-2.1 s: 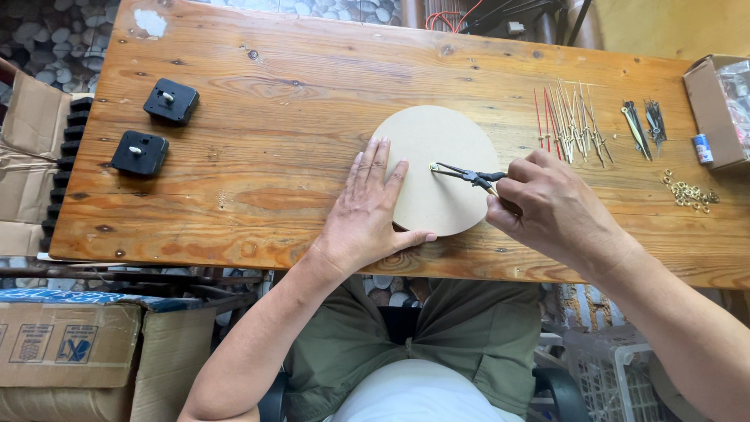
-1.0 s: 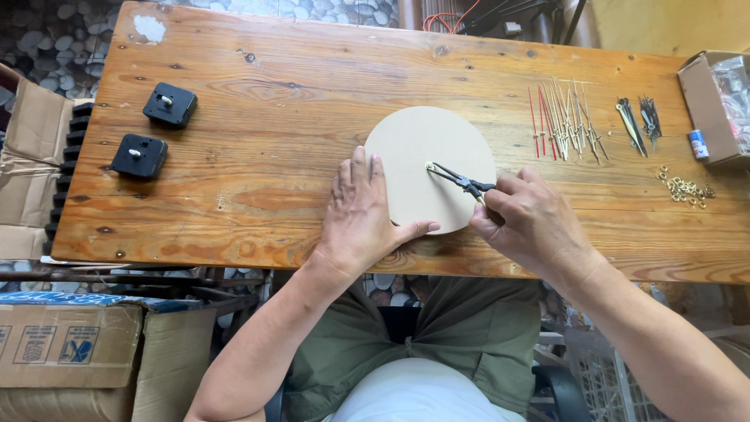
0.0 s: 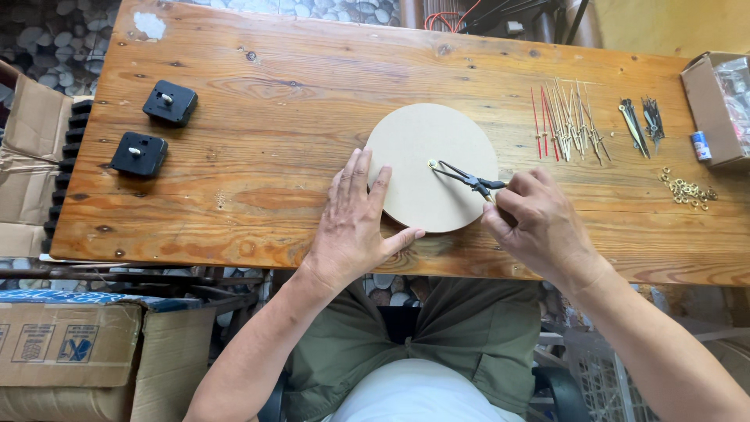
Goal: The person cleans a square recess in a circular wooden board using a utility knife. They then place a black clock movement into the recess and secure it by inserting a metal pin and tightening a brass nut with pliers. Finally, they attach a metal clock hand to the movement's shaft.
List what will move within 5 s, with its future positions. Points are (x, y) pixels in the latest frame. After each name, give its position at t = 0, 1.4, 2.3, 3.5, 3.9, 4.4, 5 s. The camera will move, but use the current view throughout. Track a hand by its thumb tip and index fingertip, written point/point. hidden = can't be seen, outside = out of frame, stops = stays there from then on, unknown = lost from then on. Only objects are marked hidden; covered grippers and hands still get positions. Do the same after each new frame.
left hand: (424, 237)/(387, 172) (421, 241)/(389, 176) (422, 234)/(403, 202) (375, 168)/(362, 143) (378, 187)/(363, 170) (386, 192)/(359, 163) (396, 203)/(366, 158)
right hand: (486, 205)/(504, 218) (471, 212)/(485, 224) (470, 208)/(484, 221) (472, 207)/(486, 221) (470, 205)/(483, 218) (478, 205)/(492, 217) (478, 201)/(498, 211)

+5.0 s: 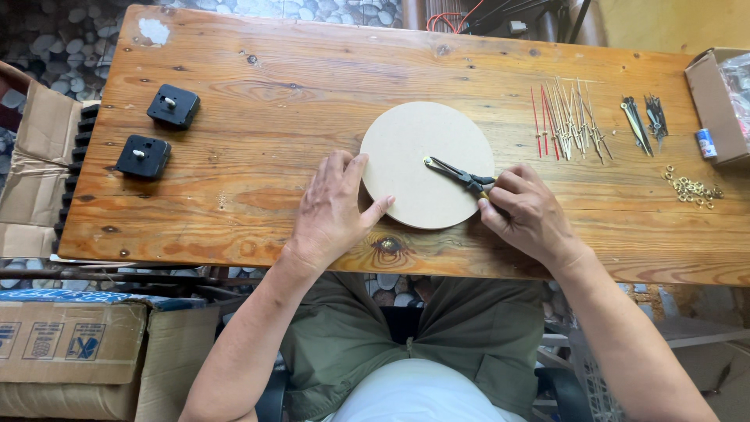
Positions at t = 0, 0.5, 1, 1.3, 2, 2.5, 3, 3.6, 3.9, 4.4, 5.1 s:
yellow-handled needle-nose pliers: (471, 182) (473, 180) (474, 176) (474, 175) (474, 179) (473, 183) (472, 186) (555, 165) (694, 177) outside (739, 215)
left hand: (394, 203)/(365, 159) (405, 233)/(378, 153) (405, 234)/(380, 155) (405, 232)/(382, 155) (418, 234)/(380, 163) (434, 236)/(380, 172) (448, 238)/(384, 182) (440, 243)/(407, 155) (427, 237)/(411, 163) (421, 235)/(412, 167) (428, 237)/(408, 166)
right hand: (477, 201)/(497, 212) (479, 202)/(499, 213) (481, 195)/(502, 205) (480, 195)/(506, 204) (481, 198)/(505, 210) (478, 202)/(500, 212) (474, 203)/(494, 217) (557, 186)/(560, 198) (687, 196)/(691, 225) (738, 233)/(747, 249) (707, 211)/(719, 224)

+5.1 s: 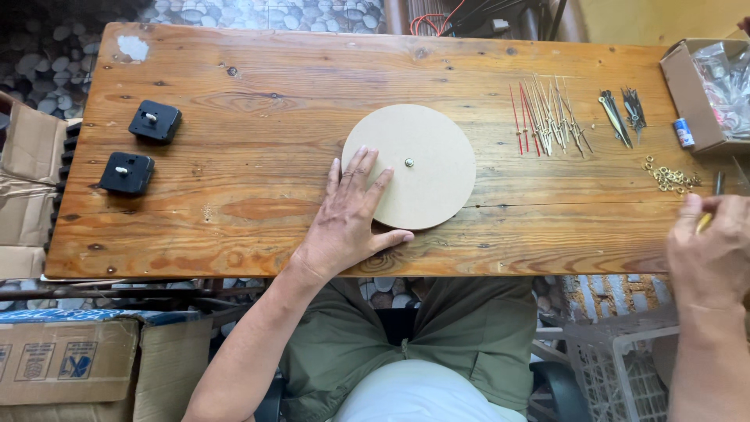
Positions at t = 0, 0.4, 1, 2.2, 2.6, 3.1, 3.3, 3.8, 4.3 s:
round wooden board: (408, 166) (409, 166) (407, 150) (402, 217) (402, 214) (402, 215) (400, 214) (416, 221) (413, 226)
black square clock movement: hidden hidden hidden (406, 204) (406, 208) (405, 204) (404, 203) (415, 206) (420, 215)
left hand: (413, 239)/(390, 169) (393, 174)/(343, 134) (397, 167)/(325, 114) (334, 235)/(333, 230) (326, 233)/(327, 223) (326, 225)/(327, 215) (331, 218)/(327, 213) (369, 214)/(350, 218) (358, 226)/(356, 232)
right hand: (687, 199)/(699, 211) (479, 159)/(493, 138) (478, 168)/(487, 137) (490, 219)/(482, 222) (488, 230)/(477, 233) (490, 229)/(479, 230) (490, 228)/(479, 230) (451, 261)/(466, 220) (441, 234)/(443, 216)

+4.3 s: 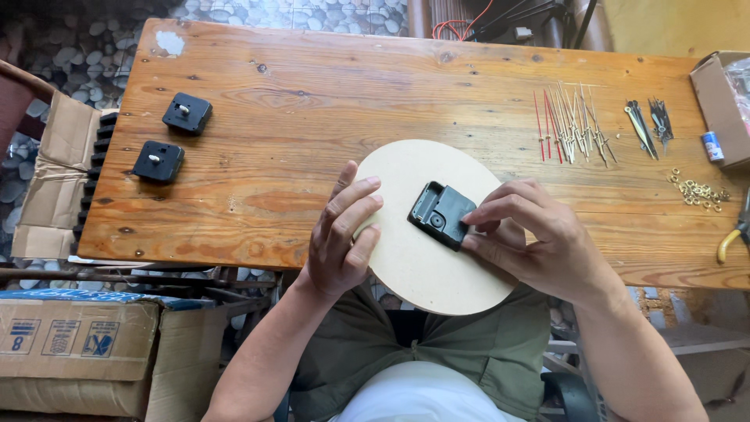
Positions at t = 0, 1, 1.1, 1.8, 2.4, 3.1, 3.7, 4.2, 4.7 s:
round wooden board: (437, 226) (439, 228) (439, 228) (431, 221) (453, 191) (447, 195) (440, 196) (440, 199) (438, 202)
left hand: (383, 223)/(381, 229) (368, 232)/(380, 242) (368, 231)/(380, 242) (367, 220)/(372, 230) (392, 181)/(395, 184) (397, 173)/(396, 180) (392, 163)/(393, 175) (392, 162)/(391, 170) (390, 165)/(395, 168)
right hand: (464, 236)/(467, 218) (457, 255)/(468, 210) (457, 254)/(470, 208) (469, 250)/(456, 219) (510, 205)/(501, 183) (497, 187)/(489, 186) (487, 180)/(479, 186) (488, 179)/(475, 190) (484, 174)/(470, 186)

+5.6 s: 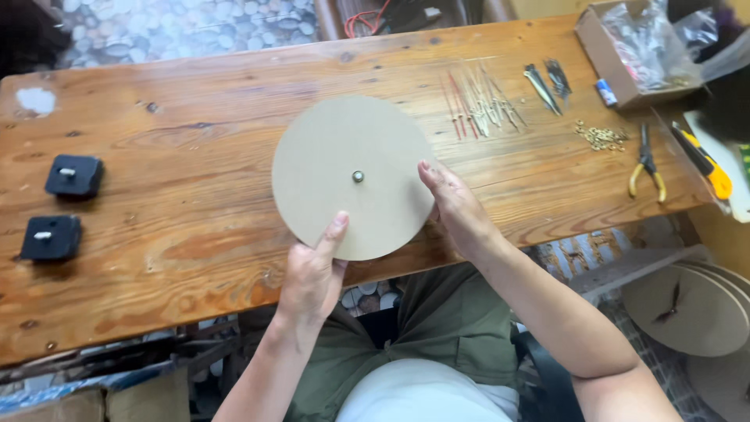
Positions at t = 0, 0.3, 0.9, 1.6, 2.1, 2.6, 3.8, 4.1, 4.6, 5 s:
round wooden board: (355, 177) (336, 175) (329, 172) (344, 183) (363, 202) (360, 206) (374, 215) stops
yellow-handled needle-nose pliers: (646, 162) (646, 162) (648, 157) (598, 174) (528, 197) (472, 185) (428, 202) (429, 203) (431, 204) (424, 207)
left hand: (345, 210)/(340, 197) (326, 213)/(309, 187) (318, 211)/(305, 186) (328, 215)/(323, 201) (337, 232)/(347, 206) (333, 235)/(344, 213) (344, 246)/(351, 215) stops
right hand: (425, 165)/(412, 164) (598, 150)/(606, 155) (642, 162)/(651, 167) (647, 168)/(648, 176) (527, 214)/(514, 172) (483, 194)/(507, 198) (450, 207)/(476, 203) (451, 208)/(478, 204) (452, 215)/(478, 203) (452, 213)/(445, 186)

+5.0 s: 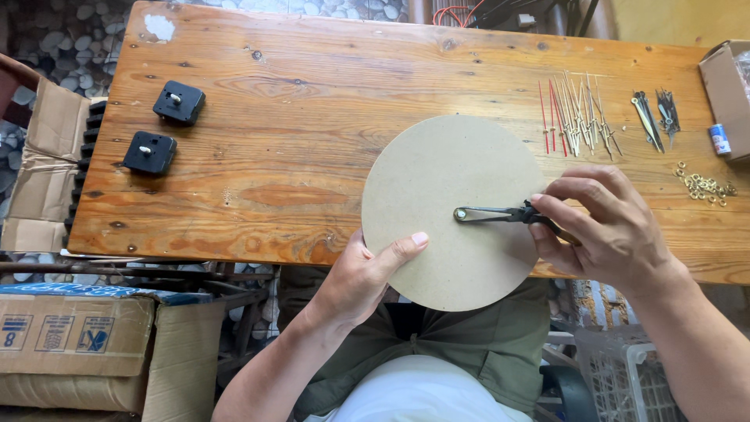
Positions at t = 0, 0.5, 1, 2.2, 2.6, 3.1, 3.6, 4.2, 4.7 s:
round wooden board: (454, 213) (453, 213) (456, 208) (456, 190) (448, 188) (450, 190) (452, 188) (446, 184) (443, 179)
yellow-handled needle-nose pliers: (527, 213) (525, 214) (525, 209) (537, 193) (533, 191) (533, 193) (533, 194) (524, 195) (520, 194)
left hand: (420, 238)/(427, 210) (420, 238)/(427, 210) (424, 232)/(430, 205) (426, 229)/(421, 195) (421, 227)/(411, 186) (424, 228)/(420, 194) (427, 230)/(423, 198) (427, 230)/(424, 207) (434, 232)/(433, 219)
right hand: (534, 227)/(536, 198) (534, 223)/(530, 198) (531, 222)/(529, 197) (535, 208)/(572, 205) (531, 210)/(570, 202) (529, 212)/(562, 205) (527, 213)/(558, 206) (518, 210)/(548, 213) (513, 210)/(544, 216)

